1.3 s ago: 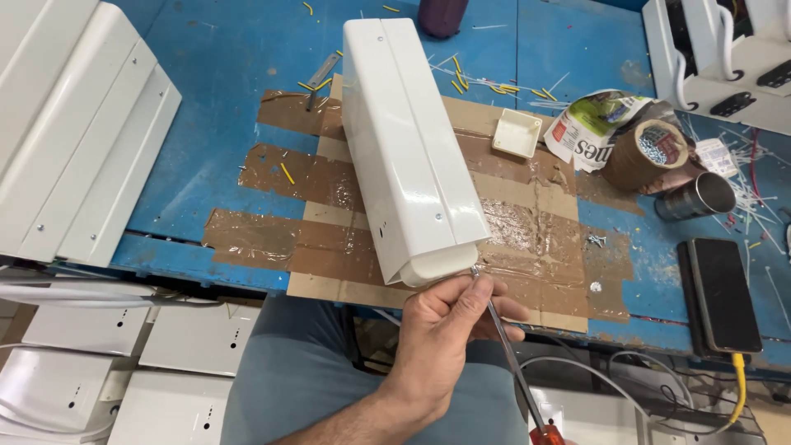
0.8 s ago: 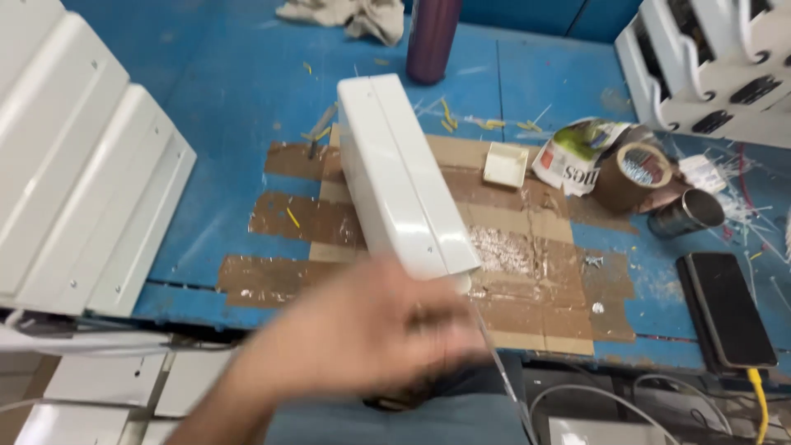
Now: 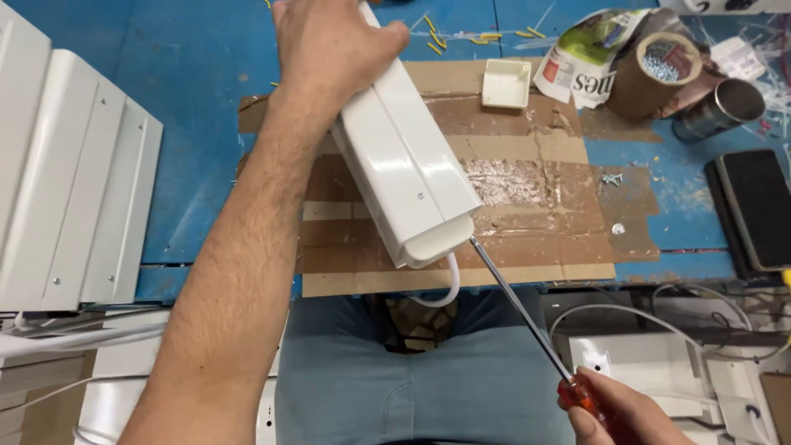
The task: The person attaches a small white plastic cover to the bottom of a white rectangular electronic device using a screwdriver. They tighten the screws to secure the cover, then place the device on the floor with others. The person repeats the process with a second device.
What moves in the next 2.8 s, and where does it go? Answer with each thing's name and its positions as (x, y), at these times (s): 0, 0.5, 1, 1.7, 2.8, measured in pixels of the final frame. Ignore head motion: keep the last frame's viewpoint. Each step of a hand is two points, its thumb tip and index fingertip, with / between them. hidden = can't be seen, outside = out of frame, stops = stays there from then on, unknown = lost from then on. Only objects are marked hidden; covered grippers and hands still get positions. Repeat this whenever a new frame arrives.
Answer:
white rectangular electronic device: (393, 142) (395, 139) (400, 131) (387, 76) (375, 78)
red-handled screwdriver: (556, 361) (560, 353) (583, 333) (596, 230) (563, 248)
left hand: (396, 30)/outside (398, 27)/(369, 9) (383, 6)/outside (407, 17)/outside outside
right hand: (590, 417)/(583, 384) (591, 402)/(586, 385) (607, 369)/(611, 346) (624, 269)/(632, 235) (592, 288)/(584, 268)

